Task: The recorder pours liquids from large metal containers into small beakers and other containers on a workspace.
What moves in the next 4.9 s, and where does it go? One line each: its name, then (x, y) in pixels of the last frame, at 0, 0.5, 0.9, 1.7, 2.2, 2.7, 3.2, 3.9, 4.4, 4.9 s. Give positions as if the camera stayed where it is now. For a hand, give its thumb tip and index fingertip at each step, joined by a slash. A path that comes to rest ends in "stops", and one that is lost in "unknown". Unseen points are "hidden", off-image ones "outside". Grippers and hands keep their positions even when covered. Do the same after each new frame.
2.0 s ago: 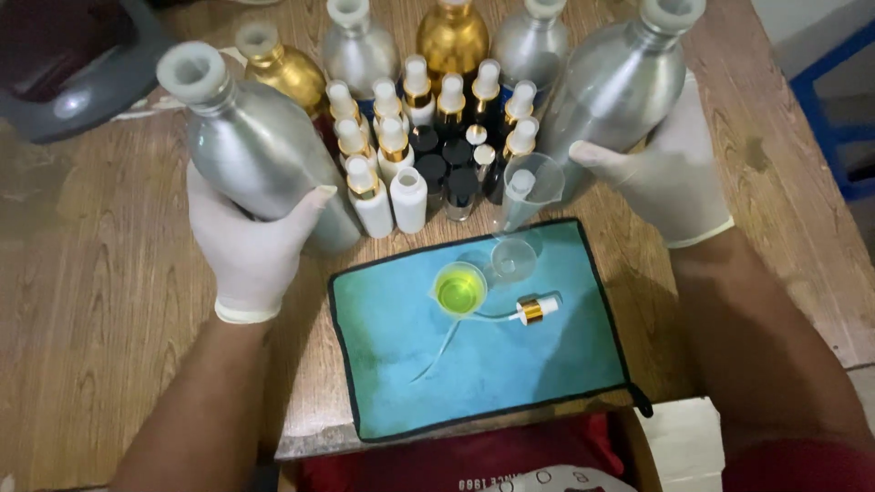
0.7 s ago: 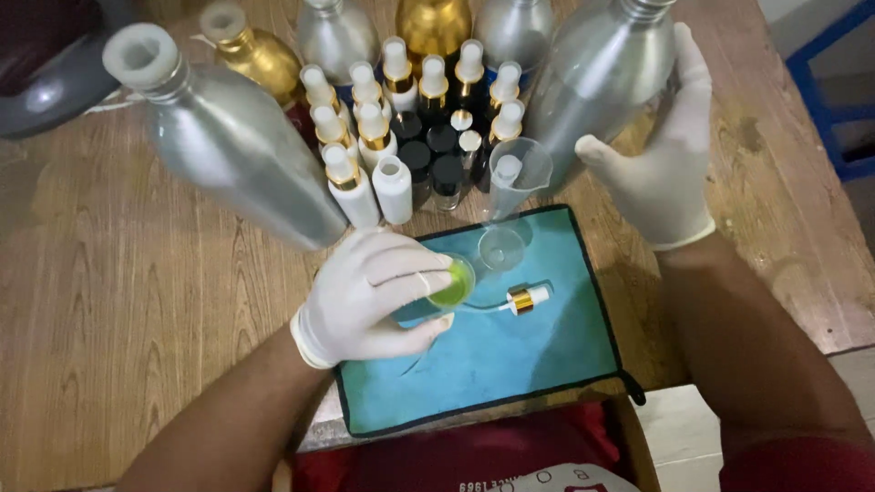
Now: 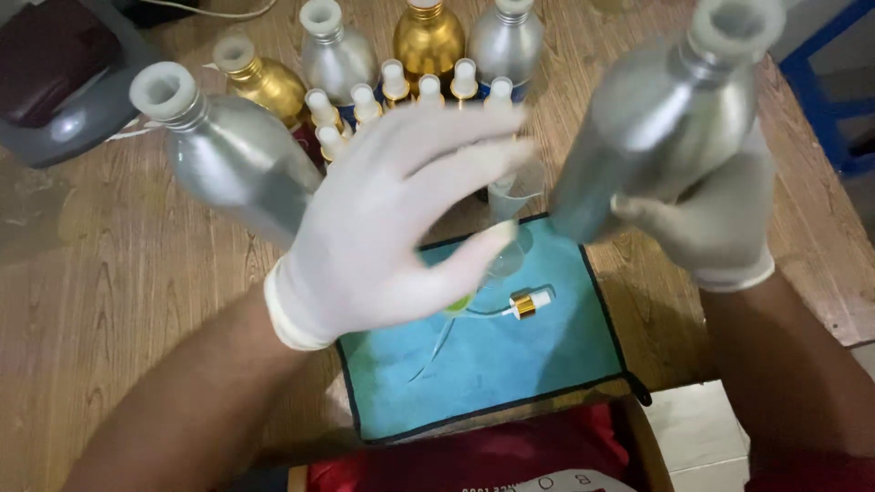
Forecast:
large silver aluminium bottle: (654, 123) (662, 210) (638, 217) (633, 221) (634, 233) (633, 232) (629, 238) (636, 209) (639, 237) (612, 242)
white plastic bottle stopper: (738, 22) (711, 81) (687, 135) (691, 129) hidden hidden hidden (447, 245) (412, 282) (414, 284)
left hand: (501, 234)/(520, 157) (693, 157)/(780, 92) (671, 155)/(763, 104) (702, 154)/(712, 94) (697, 156)/(689, 123) (663, 174)/(702, 121) (678, 144)/(720, 106) (437, 258)/(452, 225) (408, 300)/(407, 278) (411, 303)/(411, 276)
right hand: (612, 199)/(663, 78) (615, 258)/(637, 148) (602, 272)/(612, 161) (594, 267)/(594, 158) (600, 266)/(598, 188) (603, 268)/(607, 164) (595, 267)/(590, 191) (586, 274)/(610, 165) (622, 295)/(623, 173) (603, 284)/(600, 186)

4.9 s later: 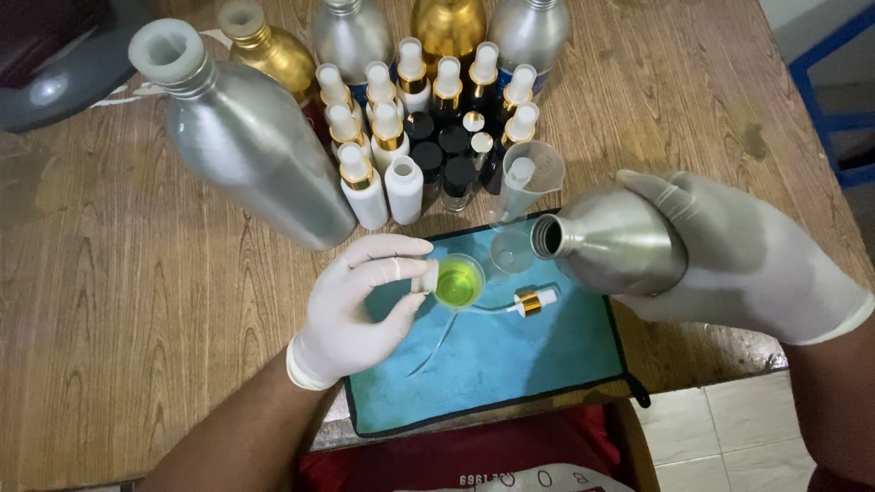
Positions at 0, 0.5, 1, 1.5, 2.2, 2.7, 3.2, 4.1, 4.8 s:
large silver aluminium bottle: (629, 243) (625, 243) (619, 243) (618, 241) (617, 240) (617, 240) (617, 240) (663, 231) (668, 236)
white plastic bottle stopper: (427, 276) (425, 273) (426, 273) (426, 273) (428, 273) (427, 274) (426, 274) (428, 220) (591, 177)
left hand: (419, 296)/(422, 267) (418, 293)/(419, 265) (418, 294)/(420, 263) (418, 293)/(421, 263) (420, 293)/(422, 262) (419, 294)/(423, 263) (419, 294)/(423, 264) (413, 238)/(435, 212) (800, 186)/(808, 131)
right hand: (614, 285)/(621, 185) (612, 294)/(609, 180) (613, 289)/(606, 180) (619, 292)/(612, 176) (620, 287)/(620, 178) (620, 290)/(621, 181) (619, 289)/(620, 176) (657, 326)/(666, 161) (605, 267)/(608, 183)

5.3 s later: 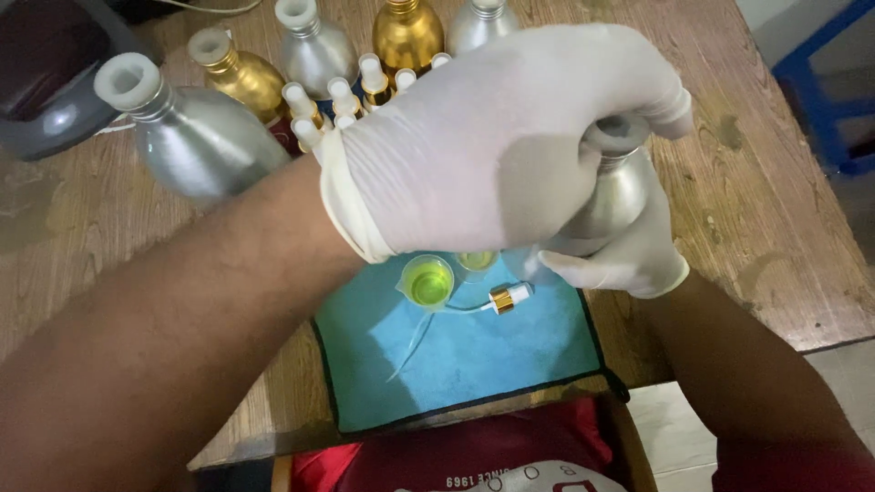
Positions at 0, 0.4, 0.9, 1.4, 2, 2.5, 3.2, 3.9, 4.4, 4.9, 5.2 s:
large silver aluminium bottle: (599, 208) (609, 210) (607, 211) (613, 217) (602, 234) (607, 224) (614, 104) (566, 77) stops
white plastic bottle stopper: (618, 130) (630, 129) (626, 135) (629, 144) (632, 143) (639, 133) outside outside outside outside outside
left hand: (607, 154)/(670, 105) (610, 163)/(685, 89) (614, 165)/(692, 91) (607, 171)/(692, 79) (640, 177)/(660, 42) (647, 151)/(681, 57) (384, 324)/(379, 284) (397, 309)/(392, 268) (396, 299)/(388, 253) (396, 306)/(392, 250) (397, 318)/(398, 258)
right hand: (548, 255)/(569, 126) (548, 256)/(564, 135) (546, 264)/(562, 127) (545, 271)/(571, 134) (554, 276)/(552, 166) (548, 275)/(557, 147) (563, 163)/(643, 58) (516, 137)/(571, 53) (682, 113)/(685, 70) (512, 308)/(514, 262) (503, 301)/(498, 247)

